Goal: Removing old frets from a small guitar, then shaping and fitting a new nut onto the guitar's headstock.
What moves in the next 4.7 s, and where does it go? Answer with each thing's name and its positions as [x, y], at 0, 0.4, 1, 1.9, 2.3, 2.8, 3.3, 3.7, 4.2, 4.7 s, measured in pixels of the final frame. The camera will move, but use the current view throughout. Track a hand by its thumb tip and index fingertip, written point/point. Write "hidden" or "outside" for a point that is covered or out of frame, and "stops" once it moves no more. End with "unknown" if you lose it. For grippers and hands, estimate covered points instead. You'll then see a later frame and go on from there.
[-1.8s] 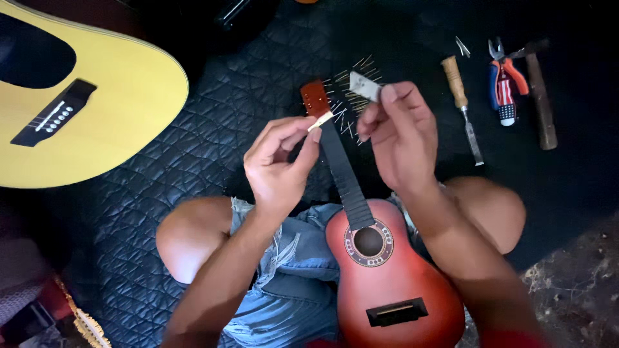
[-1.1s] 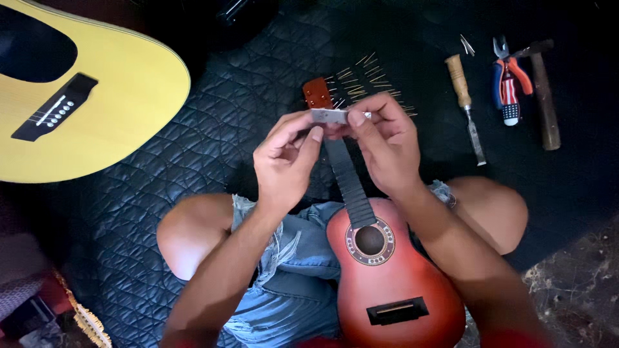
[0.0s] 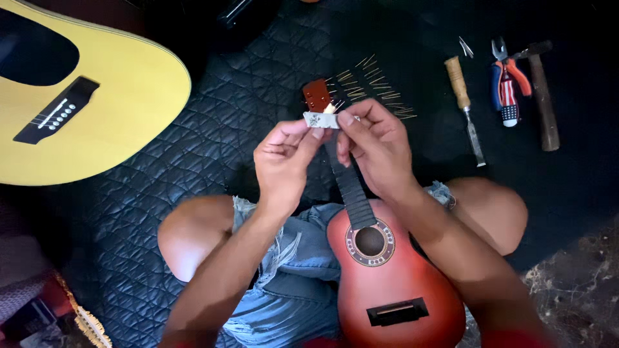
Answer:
silver cutter blade: [326, 120] [328, 119] [331, 119] [336, 112] [329, 117] [367, 84] [347, 104] [341, 113] [329, 132] [335, 131]
small cream guitar nut: [328, 110] [329, 110] [327, 114] [322, 120] [329, 110] [327, 116] [329, 124] [323, 122] [332, 120] [331, 119]
left hand: [318, 131]/[314, 121] [321, 130]/[315, 122] [321, 134]/[314, 124] [326, 132]/[317, 128] [324, 133]/[316, 130] [326, 133]/[317, 125] [322, 126]/[315, 109] [319, 123]/[330, 115] stops
right hand: [342, 117]/[339, 118] [347, 115]/[343, 115] [350, 115]/[346, 116] [357, 110]/[348, 113] [351, 116]/[344, 118] [386, 90]/[380, 95] [370, 108]/[365, 105] [359, 114]/[352, 111] [346, 125]/[344, 126] [356, 122]/[351, 125]

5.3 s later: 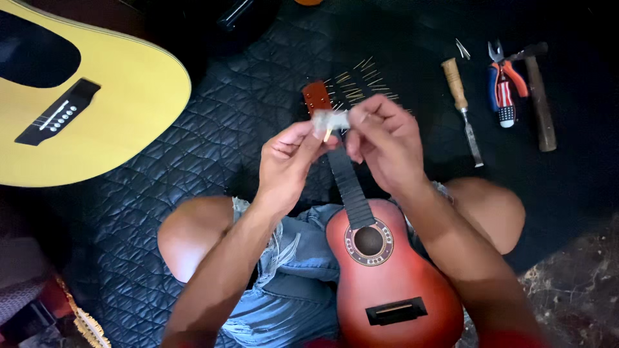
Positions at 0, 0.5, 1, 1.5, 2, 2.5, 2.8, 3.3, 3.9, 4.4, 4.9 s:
small red guitar: [367, 238] [367, 238] [367, 238] [367, 238] [367, 238] [367, 238] [367, 238] [367, 238] [366, 242] [370, 279] [355, 290]
silver cutter blade: [334, 120] [360, 96] [339, 109] [330, 128] [328, 127] [344, 107] [374, 74] [402, 66] [423, 61] [451, 86] [410, 196]
small cream guitar nut: [328, 132] [328, 125] [329, 122] [328, 118] [329, 119] [329, 128] [321, 121] [281, 111] hidden hidden hidden
left hand: [321, 130]/[328, 123] [321, 128]/[327, 115] [332, 135]/[320, 103] [332, 139]/[328, 124] [331, 140]/[327, 130] [333, 142]/[327, 128] [324, 135]/[318, 119] [266, 96]/[283, 113] [330, 123]/[331, 148] [319, 124]/[305, 159] [315, 159]/[305, 184]
right hand: [355, 116]/[351, 117] [379, 96]/[374, 98] [357, 108]/[353, 108] [346, 117]/[344, 122] [344, 118]/[344, 120] [362, 100]/[359, 105] [395, 75]/[392, 81] [421, 72]/[418, 69] [438, 72]/[445, 62] [466, 114]/[473, 102] [413, 215]/[412, 214]

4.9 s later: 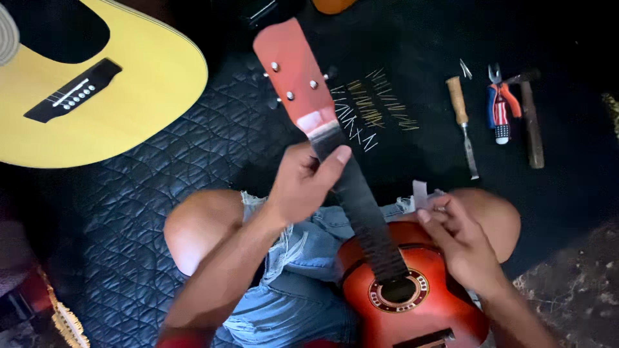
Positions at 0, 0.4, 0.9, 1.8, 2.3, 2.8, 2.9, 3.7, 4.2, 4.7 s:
small red guitar: [390, 273] [383, 277] [369, 232] [358, 258] [333, 253] [347, 229] [352, 228] [344, 224] stops
silver cutter blade: [421, 197] [442, 123] [303, 86] [376, 108] [306, 109] [269, 125] [272, 124] [270, 131] stops
left hand: [344, 152]/[331, 176] [328, 134]/[357, 152] [272, 110]/[303, 128] [180, 84]/[251, 79] [201, 85]/[235, 113] [205, 86]/[231, 101] [208, 83]/[226, 116] [212, 85]/[230, 111] [209, 86]/[234, 108] [206, 88]/[231, 113]
right hand: [423, 215]/[422, 214] [447, 146]/[450, 138] [323, 107]/[326, 104] [385, 126]/[377, 133] [333, 119]/[328, 106] [290, 109]/[280, 99] [290, 106]/[280, 98] [286, 111]/[281, 108] stops

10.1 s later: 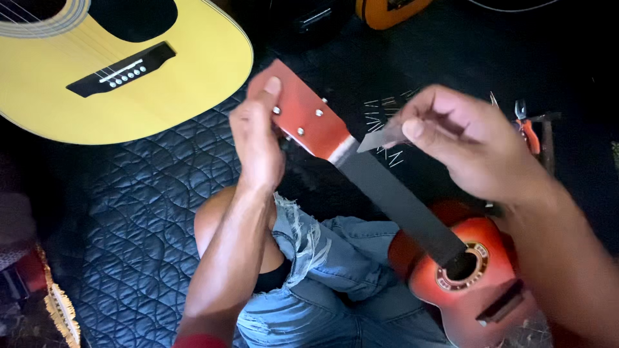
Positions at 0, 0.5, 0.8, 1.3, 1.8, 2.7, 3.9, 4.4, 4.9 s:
small red guitar: [448, 251] [387, 204] [358, 201] [349, 243] [374, 243] [404, 218] [429, 237] [423, 222] [426, 219]
silver cutter blade: [381, 138] [352, 135] [369, 141] [397, 187] [419, 166] [420, 135] [436, 145] [445, 143] [436, 131]
left hand: [275, 85]/[281, 112] [104, 27]/[133, 35] [154, 25]/[192, 36] [242, 49]/[250, 128] [308, 55]/outside outside/[402, 11] outside/[496, 57] outside/[476, 47] outside/[455, 47]
right hand: [408, 133]/[395, 129] [381, 140]/[372, 145] [392, 142]/[390, 151] [424, 188]/[408, 184] [468, 164]/[454, 157] [475, 125]/[455, 126] [505, 144]/[469, 154] [508, 137]/[481, 150] [489, 128]/[470, 125]

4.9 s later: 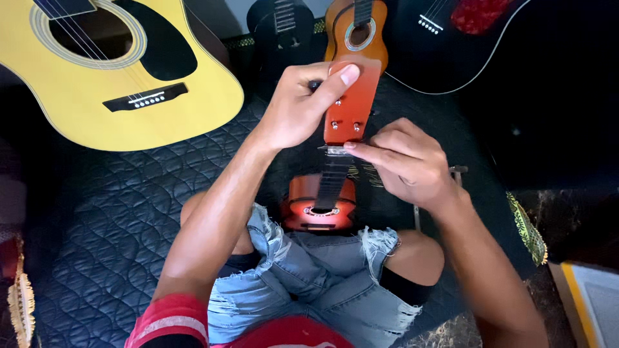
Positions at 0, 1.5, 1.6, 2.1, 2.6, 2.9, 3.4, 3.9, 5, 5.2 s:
silver cutter blade: [339, 148] [337, 153] [337, 153] [342, 152] [342, 155] [340, 156] [354, 168] [351, 174] stops
left hand: [351, 72]/[342, 107] [353, 78]/[336, 113] [351, 77]/[333, 112] [354, 85]/[355, 104] [356, 83]/[346, 112] [349, 85]/[342, 113] [357, 92]/[346, 123] [366, 103]/[364, 124] [371, 107]/[371, 125] [368, 104]/[379, 113]
right hand: [366, 150]/[351, 145] [366, 154]/[352, 149] [364, 154]/[351, 149] [368, 152]/[357, 148] [373, 156]/[357, 152] [370, 160]/[357, 155] [375, 170]/[369, 167] [384, 185]/[369, 179] [391, 186]/[373, 180] [385, 190]/[368, 179]

